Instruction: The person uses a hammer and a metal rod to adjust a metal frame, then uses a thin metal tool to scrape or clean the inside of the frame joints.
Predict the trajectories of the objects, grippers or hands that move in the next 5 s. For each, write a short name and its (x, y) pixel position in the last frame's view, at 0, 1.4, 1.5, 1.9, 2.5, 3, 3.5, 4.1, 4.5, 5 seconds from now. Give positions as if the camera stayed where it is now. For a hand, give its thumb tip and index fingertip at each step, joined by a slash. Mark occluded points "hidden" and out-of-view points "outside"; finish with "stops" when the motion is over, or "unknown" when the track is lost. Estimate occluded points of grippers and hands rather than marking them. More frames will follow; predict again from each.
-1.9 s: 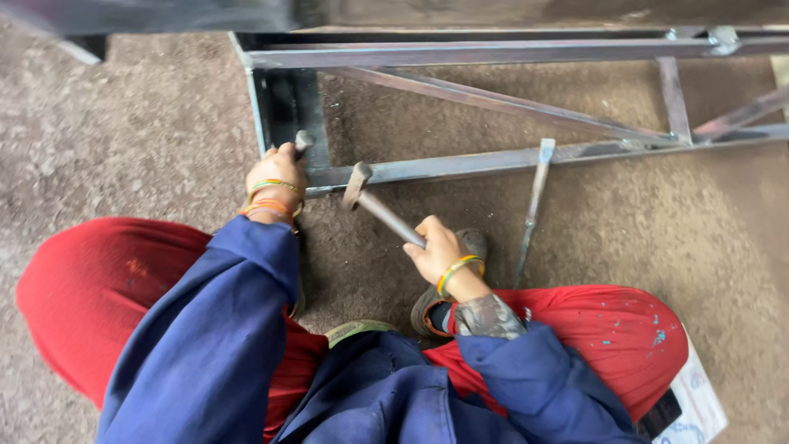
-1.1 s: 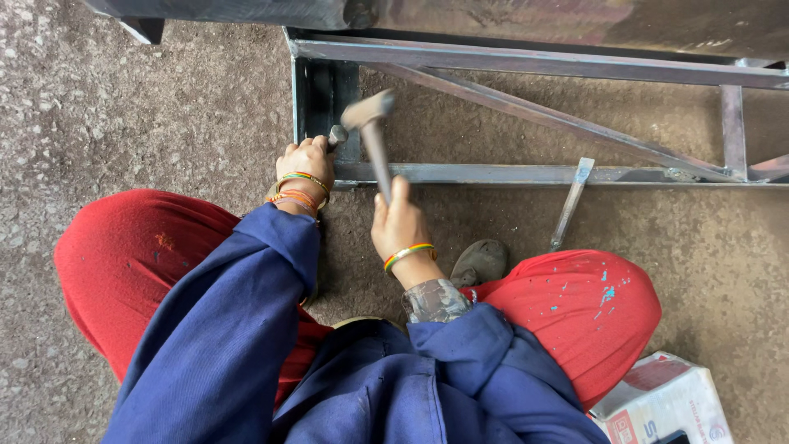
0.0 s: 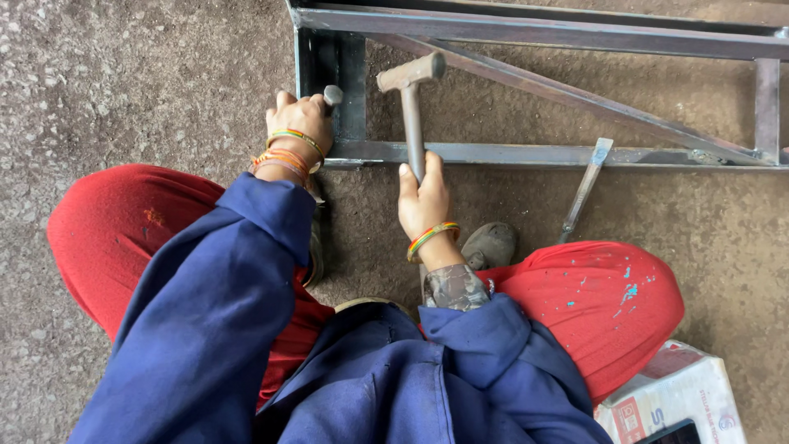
metal hammer: (413, 130) (423, 117) (390, 132) (420, 115) (398, 146) (390, 133) (390, 152) (413, 109) (389, 105) (407, 84)
right hand: (404, 166)/(419, 153) (408, 162)/(427, 143) (390, 179)/(407, 158) (402, 167)/(419, 154) (395, 179)/(411, 163) (392, 179)/(409, 156) (392, 184)/(407, 168) (401, 154)/(421, 134) (390, 153)/(410, 129) (391, 145)/(413, 124)

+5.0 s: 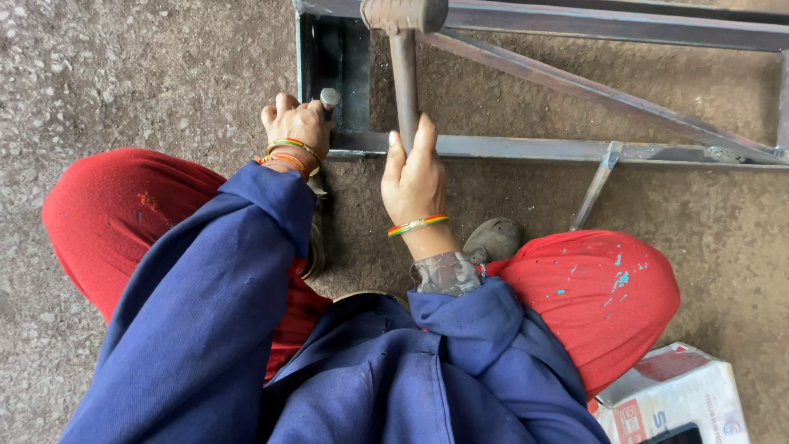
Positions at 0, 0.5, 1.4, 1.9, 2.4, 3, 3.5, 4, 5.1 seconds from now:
metal hammer: (406, 89) (420, 106) (409, 129) (412, 115) (416, 126) (456, 149) (425, 170) (452, 161) (485, 151)
metal rod chisel with round head: (319, 112) (310, 110) (313, 119) (307, 108) (357, 150) (373, 136) (376, 137) (386, 135) (380, 130)
left hand: (332, 130)/(320, 124) (329, 128)/(319, 116) (336, 128)/(322, 124) (328, 112)/(314, 107) (365, 157)/(372, 144) (386, 137)/(393, 131) (385, 135)/(392, 131) (397, 137)/(403, 132) (398, 125)/(403, 121)
right hand: (390, 148)/(411, 128) (406, 145)/(427, 128) (405, 164)/(417, 150) (406, 159)/(424, 142) (410, 163)/(425, 150) (442, 169)/(446, 167) (418, 183)/(421, 185) (440, 172)/(442, 179) (472, 155)/(477, 164)

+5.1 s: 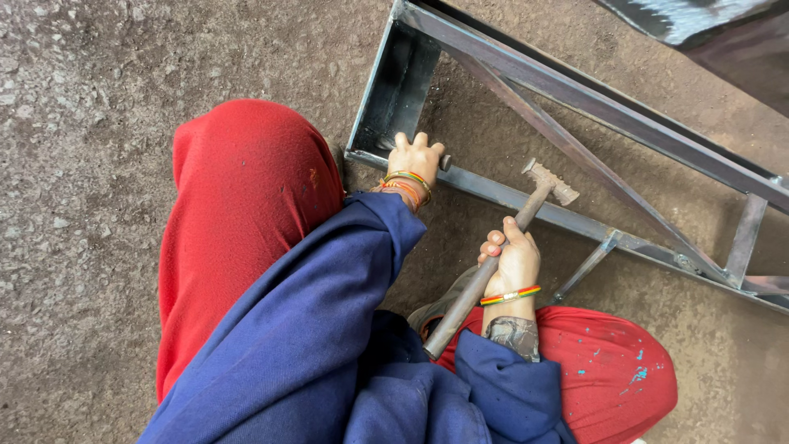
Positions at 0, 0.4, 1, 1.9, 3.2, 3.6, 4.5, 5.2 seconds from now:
metal hammer: (523, 218) (522, 215) (524, 211) (455, 203) (504, 214) (504, 213) (461, 206) (500, 209)
left hand: (434, 156)/(439, 153) (427, 153)/(431, 153) (426, 157)/(432, 155) (417, 154)/(426, 151) stops
right hand: (511, 217)/(511, 226) (509, 214)/(508, 223) (509, 212)/(507, 222) (447, 212)/(451, 212) (472, 213)/(472, 217) (485, 214)/(486, 218) (455, 219)/(456, 221) (482, 210)/(482, 215)

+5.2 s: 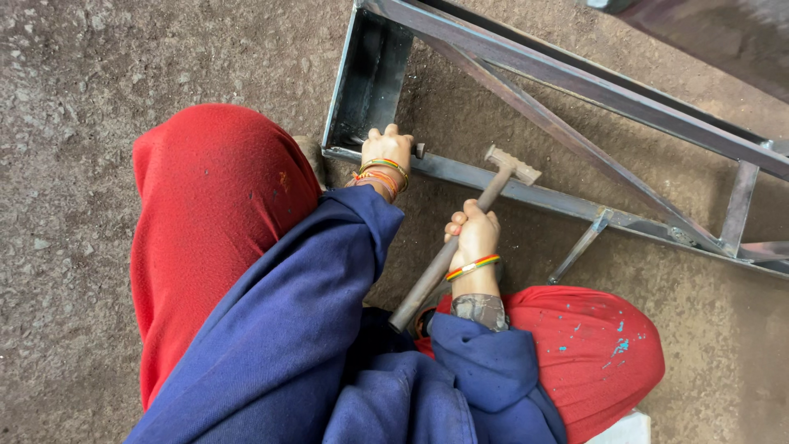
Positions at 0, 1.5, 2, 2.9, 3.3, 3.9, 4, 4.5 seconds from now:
metal hammer: (487, 197) (484, 202) (486, 196) (486, 189) (460, 182) (468, 176) (469, 177) (487, 175)
metal rod chisel with round head: (390, 146) (389, 132) (395, 123) (387, 125) (390, 121) (389, 125) (384, 129) (378, 124)
left hand: (402, 148)/(408, 145) (407, 137)/(413, 135) (405, 133)/(416, 125) (399, 130)/(410, 121) (399, 125)/(412, 115) (406, 136)/(416, 126) (402, 137)/(413, 125) (388, 138)/(404, 117)
right hand: (468, 200)/(469, 204) (468, 203)/(468, 209) (466, 200)/(467, 205) (469, 198)/(468, 197) (441, 199)/(441, 200) (450, 189)/(450, 192) (452, 187)/(452, 191) (461, 202)/(466, 194)

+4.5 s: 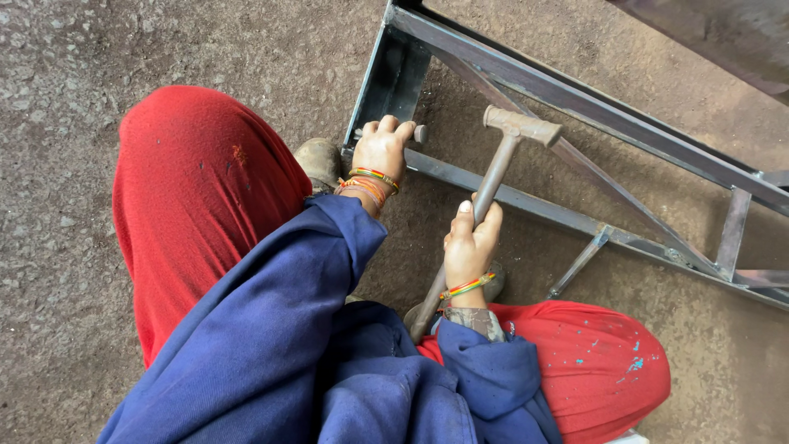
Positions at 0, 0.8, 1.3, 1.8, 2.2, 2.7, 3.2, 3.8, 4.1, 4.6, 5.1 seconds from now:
metal hammer: (491, 183) (479, 186) (491, 185) (441, 189) (497, 185) (484, 186) (441, 193) (504, 205) (493, 201) stops
metal rod chisel with round head: (390, 133) (395, 145) (389, 138) (385, 139) (390, 143) (392, 132) (388, 137) (428, 160) (437, 168) (435, 151) (427, 138)
left hand: (398, 146)/(415, 127) (409, 153)/(423, 139) (398, 148)/(412, 130) (395, 149)/(408, 130) (401, 155)/(417, 137) (399, 141)/(415, 122) (398, 150)/(416, 133) (438, 172)/(450, 164) (446, 179)/(455, 171) (443, 161)/(452, 152) (437, 151)/(446, 141)
right hand: (464, 208)/(471, 201) (458, 198)/(459, 203) (457, 206)/(464, 205) (431, 209)/(443, 206) (471, 200)/(475, 198) (453, 206)/(463, 203) (431, 213)/(442, 211) (480, 216)/(480, 220) (470, 213)/(471, 217) stops

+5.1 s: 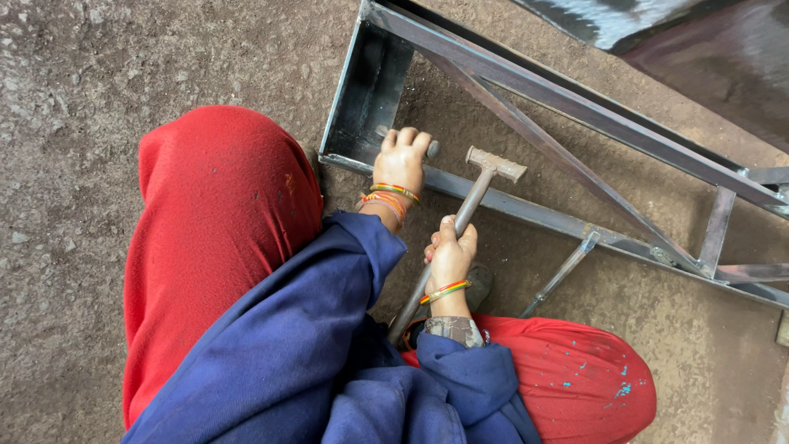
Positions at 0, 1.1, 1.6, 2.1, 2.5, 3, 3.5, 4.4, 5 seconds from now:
metal hammer: (470, 206) (465, 208) (465, 209) (466, 211) (463, 210) (463, 208) (465, 207) (443, 214) (483, 225)
metal rod chisel with round head: (407, 139) (416, 162) (434, 171) (429, 179) (431, 174) (389, 161) (401, 166) (394, 156) (394, 158)
left hand: (417, 152)/(426, 143) (428, 168)/(433, 163) (440, 181)/(447, 171) (439, 186)/(442, 179) (440, 180)/(445, 174) (410, 167)/(412, 166) (413, 168)/(418, 167) (408, 162)/(418, 158) (407, 165)/(414, 162)
right hand: (447, 219)/(448, 222) (444, 219)/(444, 222) (445, 221)/(445, 224) (446, 221)/(446, 223) (444, 221)/(443, 224) (443, 220)/(443, 223) (443, 220)/(444, 223) (435, 227)/(438, 232) (458, 229)/(458, 237)

